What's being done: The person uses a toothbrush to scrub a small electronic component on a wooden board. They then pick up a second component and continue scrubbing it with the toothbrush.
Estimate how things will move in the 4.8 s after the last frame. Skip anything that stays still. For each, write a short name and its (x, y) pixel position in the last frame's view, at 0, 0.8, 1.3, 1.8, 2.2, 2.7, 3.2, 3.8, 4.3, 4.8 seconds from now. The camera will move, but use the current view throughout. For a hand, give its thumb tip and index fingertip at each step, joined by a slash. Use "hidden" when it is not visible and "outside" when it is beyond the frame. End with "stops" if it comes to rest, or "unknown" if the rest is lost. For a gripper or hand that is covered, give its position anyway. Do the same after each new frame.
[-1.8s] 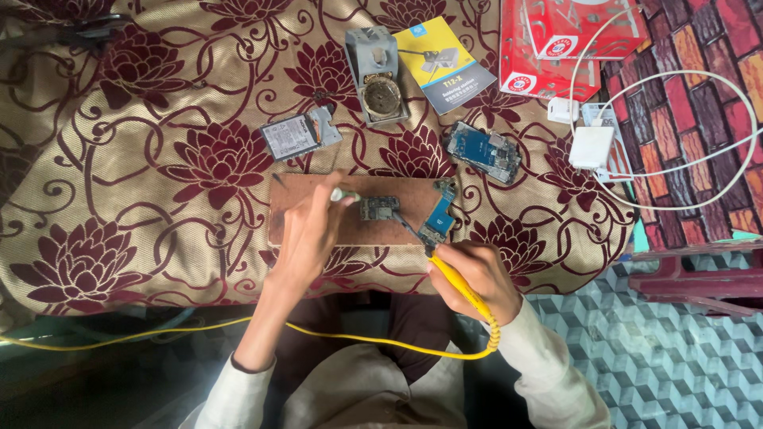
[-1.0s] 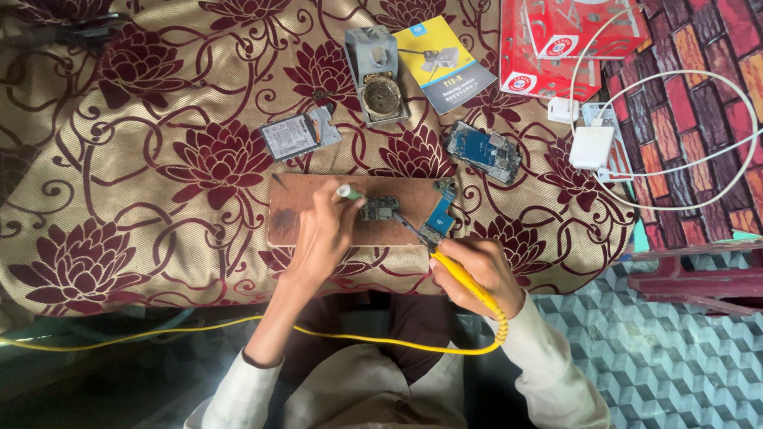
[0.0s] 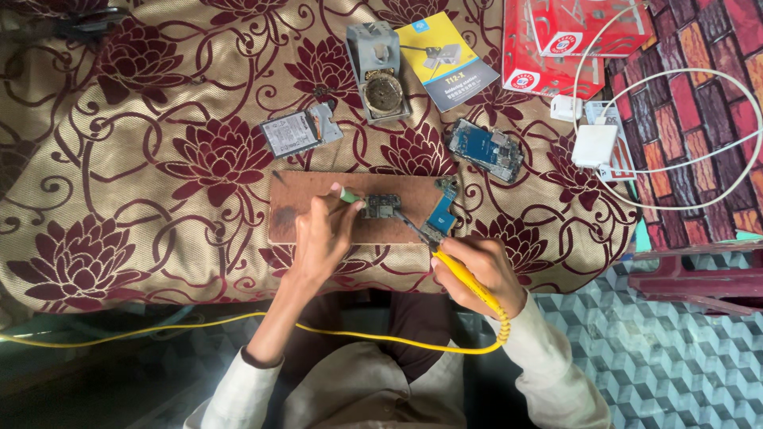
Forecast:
yellow soldering iron: (449, 262) (449, 263) (452, 260) (458, 158) (428, 114) (421, 118) (427, 121) (426, 124) (428, 123) (423, 128)
left hand: (355, 206)/(333, 198) (361, 206)/(342, 193) (360, 208)/(344, 195) (363, 209)/(346, 197) stops
right hand: (436, 263)/(446, 265) (436, 265)/(445, 268) (437, 261)/(440, 260) (440, 147)/(447, 151) (411, 104)/(421, 110) (403, 109)/(415, 112) (413, 112)/(423, 119) (411, 114)/(421, 122) (413, 113)/(422, 119) (409, 119)/(421, 124)

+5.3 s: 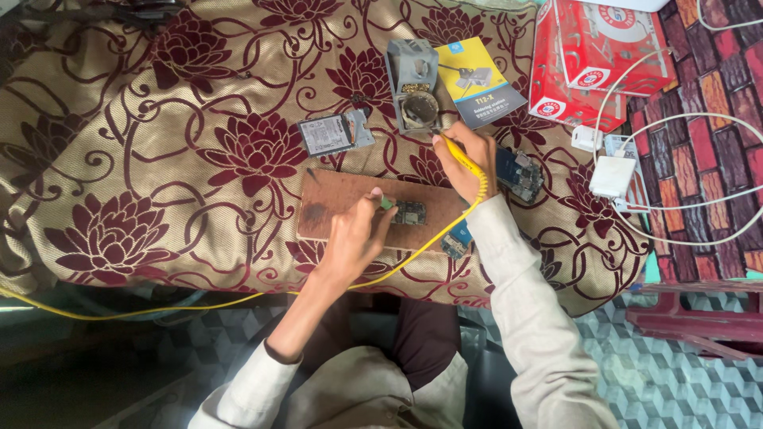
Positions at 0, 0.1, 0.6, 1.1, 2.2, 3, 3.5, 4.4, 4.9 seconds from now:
yellow soldering iron: (451, 147) (454, 145) (464, 143) (458, 143) (478, 274) (466, 280) (459, 284) stops
right hand: (437, 136)/(447, 141) (441, 134)/(451, 141) (454, 132)/(463, 139) (445, 131)/(453, 136) (469, 273)/(472, 264) (457, 276)/(462, 270) (450, 281)/(460, 275) stops

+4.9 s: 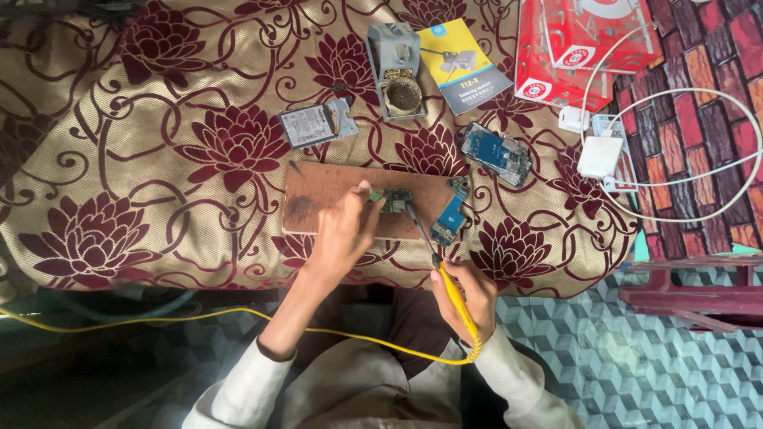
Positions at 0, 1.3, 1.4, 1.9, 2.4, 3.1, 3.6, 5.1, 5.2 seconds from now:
yellow soldering iron: (445, 275) (448, 276) (448, 275) (449, 276) (448, 282) (432, 330) (444, 299) (460, 286) (460, 286)
green screwdriver with white cap: (373, 194) (367, 193) (366, 192) (361, 182) outside outside outside (370, 204) (368, 205)
yellow toothbrush: hidden hidden hidden hidden hidden outside outside (356, 169) (356, 169)
left hand: (377, 204)/(364, 195) (374, 201)/(354, 196) (374, 201)/(354, 195) (368, 184)/(353, 175) (327, 14)/outside (297, 6)/outside outside (395, 208)/(383, 200) (396, 206)/(387, 194)
right hand: (435, 272)/(446, 269) (437, 274)/(445, 267) (437, 274)/(444, 267) (438, 274)/(445, 265) (434, 280)/(441, 267) (421, 338)/(428, 324) (428, 303)/(435, 287) (442, 283)/(451, 274) (442, 283)/(451, 274)

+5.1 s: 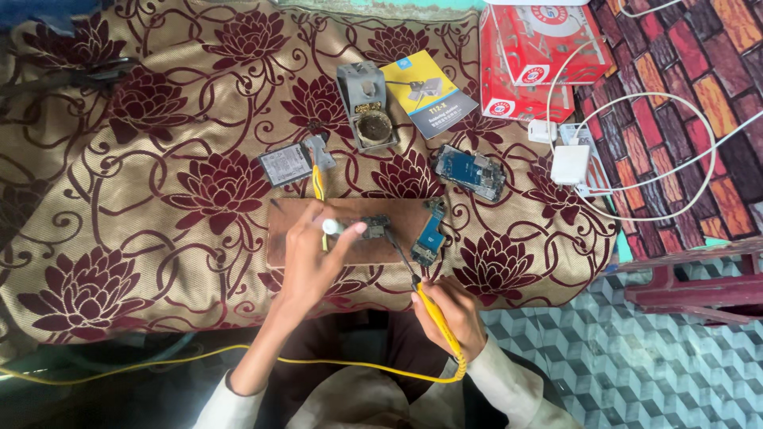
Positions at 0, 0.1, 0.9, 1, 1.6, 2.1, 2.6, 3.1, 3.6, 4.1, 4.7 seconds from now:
yellow soldering iron: (426, 298) (425, 298) (425, 153) (425, 148) (401, 109) (381, 101) (375, 101) (375, 101) (363, 99) stops
green screwdriver with white cap: (337, 228) (335, 229) (338, 233) (336, 232) (334, 232) (330, 230) (324, 232) (343, 250) (378, 265) (345, 244) (345, 249)
yellow toothbrush: (320, 197) (319, 197) (316, 192) (315, 192) (311, 191) (311, 191) (306, 190) (304, 202) (304, 202) (304, 202) (320, 201)
left hand: (361, 229)/(349, 223) (361, 227)/(352, 217) (355, 233)/(352, 224) (354, 233)/(352, 224) (351, 233)/(347, 224) (347, 231)/(343, 223) (344, 228)/(339, 219) (364, 248)/(361, 237) (392, 265)/(394, 255) (359, 244)/(358, 237) (344, 254)/(357, 240)
right hand: (415, 297)/(423, 288) (415, 297)/(422, 287) (412, 145)/(418, 150) (411, 141)/(416, 146) (390, 102)/(401, 107) (369, 112)/(380, 90) (412, 117)/(414, 95) (408, 148)/(406, 123) (376, 129)/(367, 95) (440, 168)/(442, 149) (328, 197)/(306, 195)

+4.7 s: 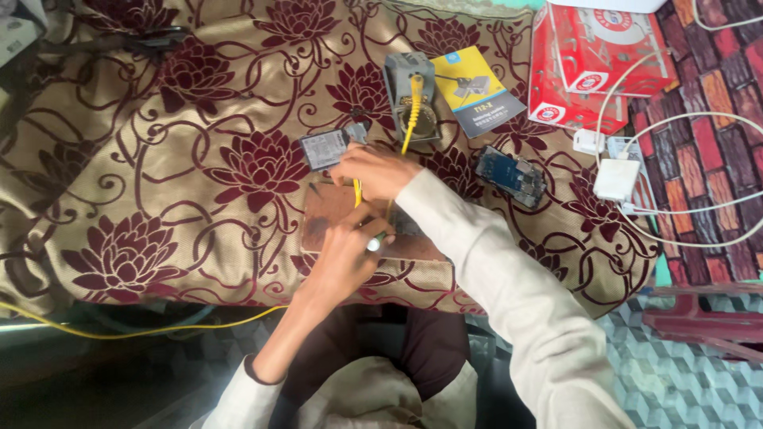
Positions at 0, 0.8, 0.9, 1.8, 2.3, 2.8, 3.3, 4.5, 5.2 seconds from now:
yellow toothbrush: (358, 191) (473, 219) (467, 236) (453, 251) (448, 258) (452, 246) (451, 245) (488, 236) (481, 238)
small dark circuit board: (406, 224) (406, 224) (406, 224) (409, 226) (412, 229) (415, 223) (414, 217) (429, 216) (431, 224)
left hand: (374, 247)/(390, 234) (366, 249)/(385, 232) (370, 247)/(386, 231) (381, 233)/(385, 220) (379, 256)/(396, 223) (379, 257)/(400, 219) (382, 259)/(398, 225) (420, 235)/(408, 221) (415, 241)/(410, 216)
right hand: (361, 186)/(340, 182) (498, 233)/(494, 223) (490, 248)/(488, 238) (472, 264)/(471, 262) (465, 278)/(463, 272) (469, 263)/(467, 249) (464, 266)/(461, 249) (494, 252)/(492, 236) (488, 255)/(486, 241)

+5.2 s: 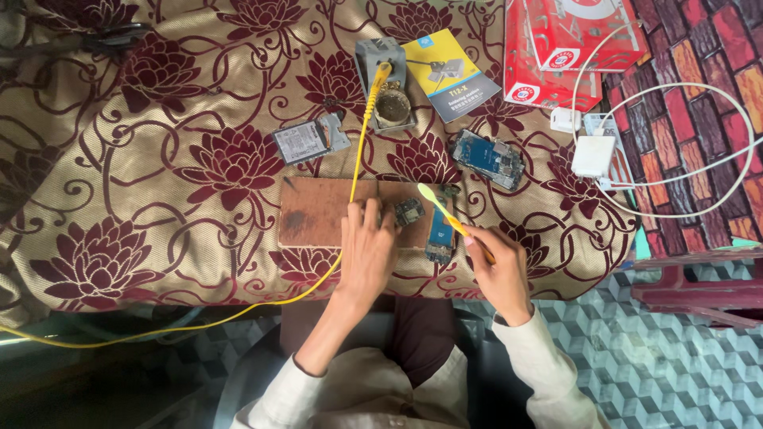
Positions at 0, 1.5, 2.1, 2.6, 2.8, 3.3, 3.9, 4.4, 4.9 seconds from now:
yellow toothbrush: (454, 222) (447, 247) (428, 232) (439, 246) (428, 251) (440, 233) (458, 221) (489, 183) (454, 181)
small dark circuit board: (408, 212) (407, 214) (406, 215) (409, 212) (408, 212) (408, 215) (407, 219) (432, 195) (436, 212)
left hand: (395, 230)/(387, 205) (389, 236)/(388, 214) (395, 236)/(392, 221) (390, 237)/(390, 218) (392, 237)/(390, 221) (389, 237)/(390, 219) (407, 219)/(404, 216) (432, 214)/(417, 222) (392, 205)/(410, 174)
right hand: (467, 239)/(465, 225) (466, 269)/(456, 250) (441, 254)/(434, 239) (457, 268)/(447, 253) (451, 266)/(442, 250) (455, 256)/(448, 239) (471, 240)/(467, 224) (468, 199)/(459, 201) (416, 215)/(432, 189)

